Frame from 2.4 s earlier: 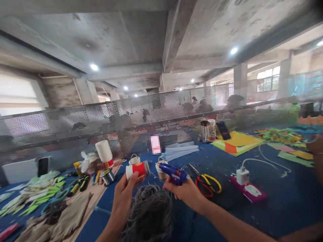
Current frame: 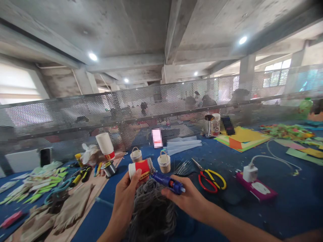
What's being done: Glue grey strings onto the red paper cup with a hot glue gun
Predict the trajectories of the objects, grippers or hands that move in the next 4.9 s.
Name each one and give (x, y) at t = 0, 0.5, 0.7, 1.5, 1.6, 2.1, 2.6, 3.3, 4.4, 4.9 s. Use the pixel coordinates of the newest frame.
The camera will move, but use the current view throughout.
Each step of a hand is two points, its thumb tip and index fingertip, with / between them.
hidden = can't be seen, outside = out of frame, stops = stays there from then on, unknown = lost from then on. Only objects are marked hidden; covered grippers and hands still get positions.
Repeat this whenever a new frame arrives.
blue hot glue gun: (168, 182) (168, 182) (169, 182) (169, 181) (169, 181) (170, 180) (170, 179) (173, 176) (170, 181) (169, 182)
left hand: (142, 170)/(143, 164) (142, 170)/(143, 166) (143, 170)/(144, 166) (143, 171)/(145, 165) (144, 171)/(146, 166) (145, 173)/(146, 168) (145, 174)/(147, 170) (150, 181)/(148, 173) (145, 174)/(145, 170) (143, 172)/(144, 170)
right hand: (164, 191)/(168, 194) (164, 191)/(170, 194) (164, 190)/(169, 194) (165, 189)/(168, 192) (165, 189)/(168, 192) (165, 188)/(167, 190) (166, 186)/(167, 187) (167, 183)/(167, 182) (165, 187)/(167, 189) (164, 189)/(168, 193)

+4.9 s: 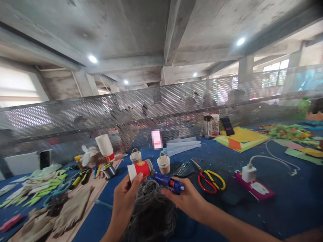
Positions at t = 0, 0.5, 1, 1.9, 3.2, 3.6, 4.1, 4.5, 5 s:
red and white paper cup: (140, 171) (142, 171) (144, 172) (145, 168) (152, 171) (154, 169) (152, 173) (157, 179) (160, 182)
blue hot glue gun: (169, 183) (170, 181) (172, 178) (174, 174) (178, 168) (178, 168) (182, 166) stops
grey yarn string: (151, 185) (151, 185) (151, 185) (151, 185) (166, 177) (167, 175) (168, 177) (171, 180) (174, 181)
left hand: (143, 174)/(144, 171) (145, 176)/(145, 171) (148, 179)/(147, 173) (145, 178)/(146, 174) (149, 177)/(146, 176) (150, 175)/(147, 175) (150, 176)/(148, 177) (158, 181)/(154, 179) (161, 181)/(157, 183)
right hand: (164, 190)/(167, 194) (165, 188)/(166, 190) (166, 185)/(166, 185) (167, 180)/(169, 183) (166, 177)/(169, 176) (164, 178)/(168, 178) (172, 170)/(176, 168) (174, 175)/(176, 172) (174, 175)/(176, 170)

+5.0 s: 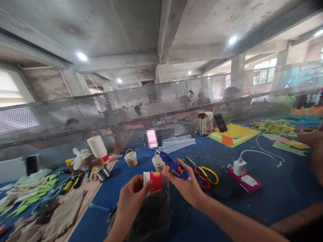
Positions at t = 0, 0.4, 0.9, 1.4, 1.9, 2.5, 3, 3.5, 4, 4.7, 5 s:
red and white paper cup: (154, 182) (155, 185) (155, 185) (156, 185) (156, 186) (154, 185) (152, 182) (150, 179) (151, 178) (150, 183) (147, 186)
grey yarn string: (166, 180) (166, 181) (167, 181) (167, 180) (167, 179) (166, 178) (165, 175) (164, 174) (165, 174) (164, 175) (163, 180)
left hand: (155, 180)/(151, 182) (157, 185)/(152, 185) (156, 185)/(151, 186) (155, 185)/(151, 187) (152, 188)/(148, 190) (148, 186)/(145, 187) (145, 182)/(143, 182) (144, 177)/(145, 175) (146, 180)/(146, 177) (145, 182)/(146, 181) (142, 184)/(142, 187)

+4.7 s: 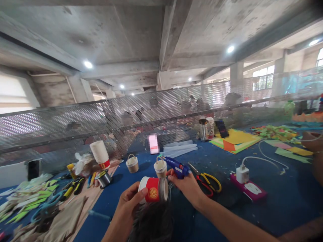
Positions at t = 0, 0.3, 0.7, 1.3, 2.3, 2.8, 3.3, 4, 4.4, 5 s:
red and white paper cup: (153, 190) (149, 192) (146, 192) (146, 191) (141, 177) stops
blue hot glue gun: (176, 167) (175, 169) (168, 177) (170, 176) (172, 177) (167, 183) (168, 182) (169, 180) (169, 178) (171, 176)
grey yarn string: (167, 182) (166, 186) (163, 192) (163, 191) (153, 187) stops
left hand: (148, 188)/(148, 188) (145, 190)/(145, 193) (137, 187)/(142, 184) (139, 186)/(142, 183) (141, 181)/(140, 177) (139, 181)/(139, 175) (139, 181)/(139, 177) (141, 186)/(141, 178) (142, 186)/(142, 182) (143, 188)/(144, 188)
right hand: (168, 175)/(169, 176) (166, 178)/(167, 178) (160, 196)/(165, 193) (161, 193)/(166, 190) (165, 185)/(166, 182) (162, 193)/(164, 190) unknown

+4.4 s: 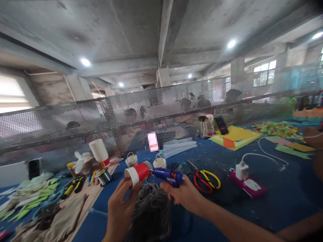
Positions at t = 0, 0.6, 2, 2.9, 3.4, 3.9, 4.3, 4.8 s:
red and white paper cup: (138, 174) (139, 175) (137, 173) (147, 179) (152, 186) (156, 194) (155, 194) (154, 196)
blue hot glue gun: (168, 176) (170, 174) (167, 178) (172, 174) (178, 166) (181, 161) stops
grey yarn string: (151, 185) (151, 185) (151, 185) (159, 182) (165, 182) stops
left hand: (140, 184)/(140, 180) (141, 186)/(143, 186) (138, 182)/(139, 178) (144, 182)/(145, 175) (152, 187)/(151, 187) (156, 193)/(156, 195) (152, 193)/(154, 193) (151, 197)/(155, 193)
right hand: (161, 184)/(165, 192) (162, 180)/(166, 190) (160, 185)/(164, 194) (162, 182)/(167, 173) (168, 171)/(170, 171) (171, 167)/(174, 169) (171, 167)/(173, 169) (170, 169)/(172, 170)

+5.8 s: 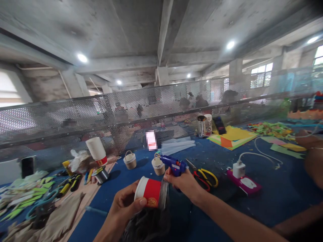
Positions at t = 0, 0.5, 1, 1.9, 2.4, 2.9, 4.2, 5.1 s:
red and white paper cup: (151, 193) (149, 191) (148, 184) (149, 188) (141, 183) (144, 188) (134, 173) (134, 174)
blue hot glue gun: (174, 165) (172, 166) (173, 166) (172, 170) (171, 170) (167, 173) (168, 175) (164, 180)
grey yarn string: (165, 184) (164, 183) (163, 178) (165, 181) (157, 182) (160, 185) (153, 178) (146, 186)
left hand: (147, 197)/(148, 198) (145, 195)/(146, 191) (145, 189)/(146, 185) (144, 182)/(149, 179) (141, 184)/(139, 185) (138, 186)/(140, 184) (134, 179)/(133, 174) (135, 180)/(133, 174)
right hand: (165, 176)/(168, 176) (161, 178)/(166, 177) (163, 177)/(168, 177) (164, 178)/(167, 173) (163, 174)/(164, 175) (157, 190)/(163, 186) (160, 182)/(162, 182) (157, 187)/(161, 193)

